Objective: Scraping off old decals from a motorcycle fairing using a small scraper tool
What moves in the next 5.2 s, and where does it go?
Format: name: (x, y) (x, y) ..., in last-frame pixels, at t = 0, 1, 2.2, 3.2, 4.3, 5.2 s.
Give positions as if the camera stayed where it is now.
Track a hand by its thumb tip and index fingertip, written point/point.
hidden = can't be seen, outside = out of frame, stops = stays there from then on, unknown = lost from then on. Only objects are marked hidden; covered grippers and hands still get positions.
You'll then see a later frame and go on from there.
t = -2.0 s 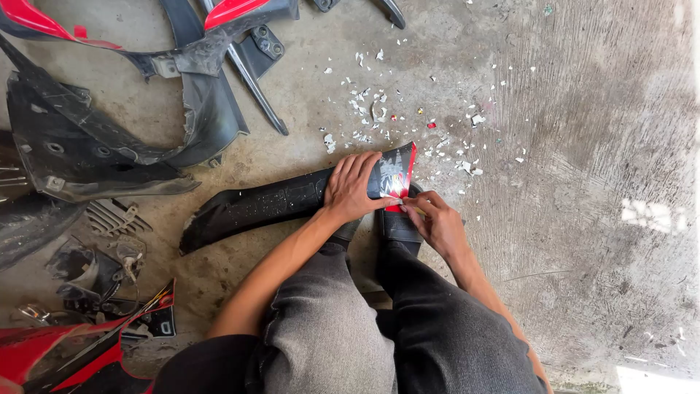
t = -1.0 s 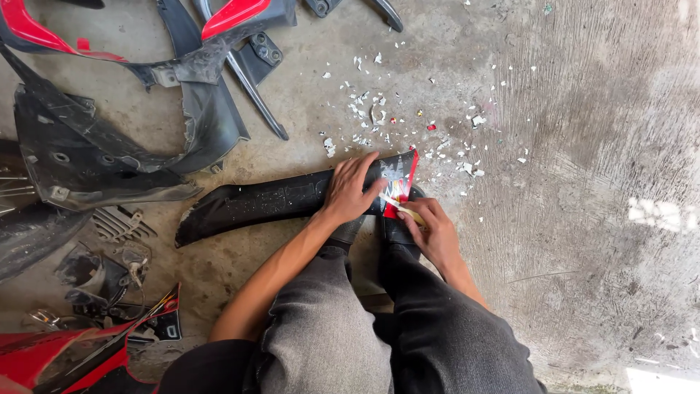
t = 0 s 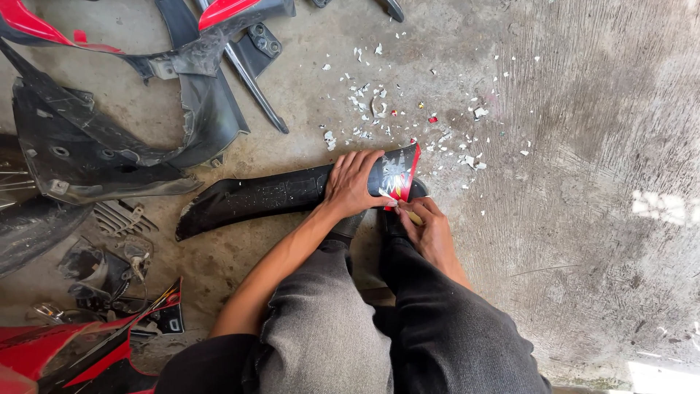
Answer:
small yellow-handled scraper knife: (404, 209) (406, 215) (412, 196) (412, 194) (411, 200) (411, 205)
right hand: (398, 212)/(398, 210) (396, 212)/(398, 211) (409, 201)/(409, 198) (412, 199)/(409, 197) (405, 204)/(404, 202) (402, 206)/(402, 203)

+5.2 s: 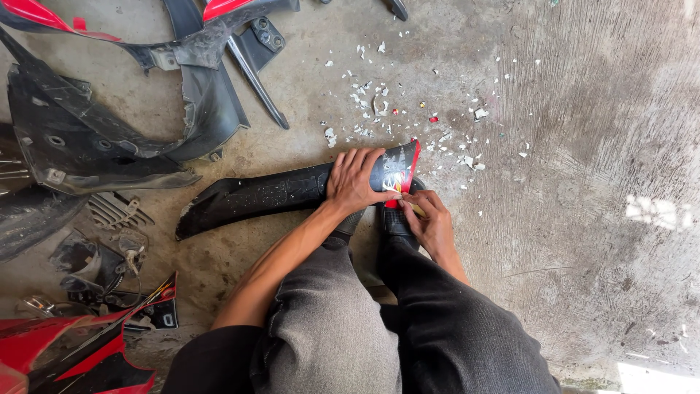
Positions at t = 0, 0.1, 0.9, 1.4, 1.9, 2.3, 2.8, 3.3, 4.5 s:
small yellow-handled scraper knife: (410, 204) (410, 204) (433, 181) (404, 196) (403, 200) (405, 206) stops
left hand: (397, 193)/(383, 150) (398, 193)/(384, 150) (387, 172)/(385, 150) (399, 199)/(378, 145) (398, 196)/(380, 147) (397, 197)/(380, 149) (399, 198)/(381, 148) (402, 196)/(382, 149) (399, 201)/(385, 147)
right hand: (401, 204)/(401, 201) (400, 204)/(401, 201) (438, 187)/(434, 184) (411, 203)/(406, 196) (405, 208)/(403, 206) (400, 209)/(397, 204) (398, 210)/(397, 206) (400, 208)/(400, 204) (399, 211)/(399, 209)

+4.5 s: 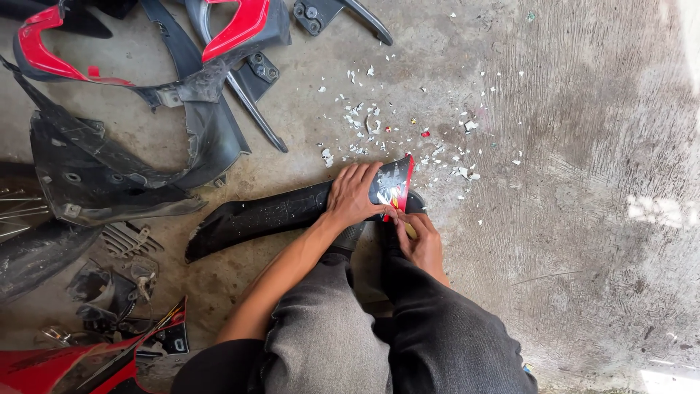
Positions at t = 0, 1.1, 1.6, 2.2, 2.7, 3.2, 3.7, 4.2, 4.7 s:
small yellow-handled scraper knife: (404, 222) (403, 222) (401, 225) (401, 224) (434, 200) (462, 171) (440, 188) (425, 203) (404, 212)
left hand: (397, 213)/(380, 163) (398, 212)/(379, 165) (395, 219)/(379, 167) (397, 215)/(378, 167) (378, 176)/(381, 170) (382, 190)/(378, 159) (400, 231)/(409, 203) (379, 258)/(392, 249) (398, 214)/(373, 160)
right hand: (397, 223)/(397, 221) (397, 222)/(396, 219) (392, 225)/(393, 224) (395, 224)/(394, 220) (442, 203)/(433, 202) (447, 172)/(451, 167) (446, 195)/(431, 192) (417, 206)/(424, 197) (406, 216)/(404, 214)

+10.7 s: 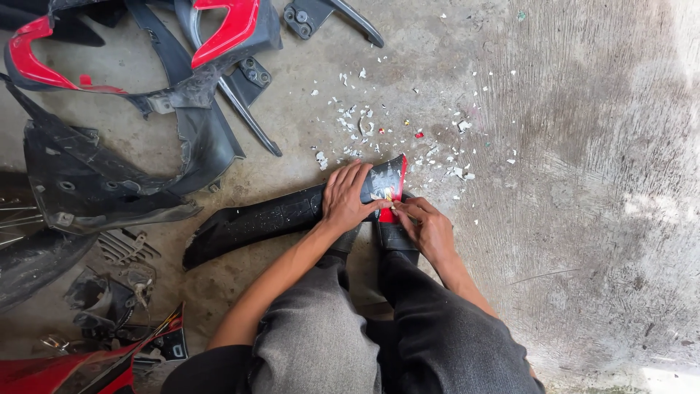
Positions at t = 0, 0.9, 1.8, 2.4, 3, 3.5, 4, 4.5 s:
small yellow-handled scraper knife: (400, 210) (397, 218) (395, 220) (414, 200) (413, 193) (422, 194) (433, 200) (413, 204)
left hand: (392, 204)/(371, 166) (392, 202)/(369, 164) (393, 203)/(370, 164) (395, 203)/(370, 164) (391, 200)/(386, 165) (384, 161)/(387, 137) (386, 171)/(372, 141) (387, 224)/(373, 164)
right hand: (397, 213)/(394, 211) (386, 216)/(391, 216) (386, 216)/(392, 218) (406, 201)/(408, 197) (408, 199)/(414, 190) (422, 200)/(425, 192) (427, 201)/(435, 195) (407, 205)/(413, 201)

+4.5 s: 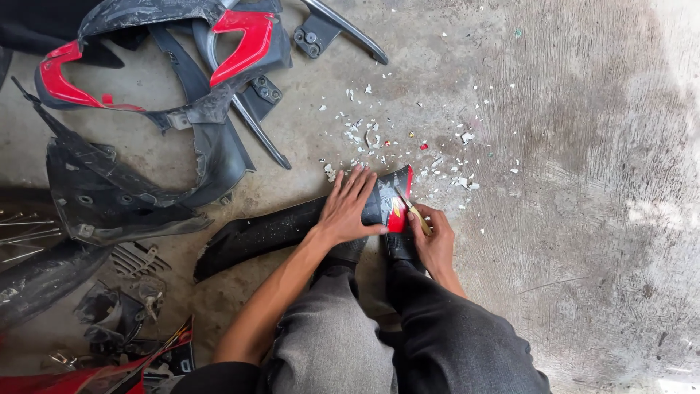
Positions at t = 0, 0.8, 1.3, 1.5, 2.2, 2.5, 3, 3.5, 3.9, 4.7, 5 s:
long black fairing panel with red decal: (303, 222) (306, 221) (304, 221) (302, 221) (310, 219) (312, 225) (310, 225) (309, 224) (314, 232) stops
left hand: (389, 232)/(375, 174) (378, 226)/(369, 167) (378, 228)/(374, 169) (376, 230)/(374, 171) (383, 226)/(379, 163) (384, 224)/(375, 164) (401, 213)/(380, 170) (402, 208)/(378, 168) (400, 203)/(367, 170) (399, 204)/(383, 161) (400, 200)/(378, 155)
right hand: (408, 214)/(415, 209) (406, 212)/(411, 206) (407, 214)/(410, 210) (407, 216)/(410, 212) (406, 217)/(411, 209) (403, 218)/(407, 210) (401, 221)/(401, 212) (401, 218)/(400, 214) (400, 213)/(399, 209) (402, 209)/(402, 200) (404, 209)/(402, 202)

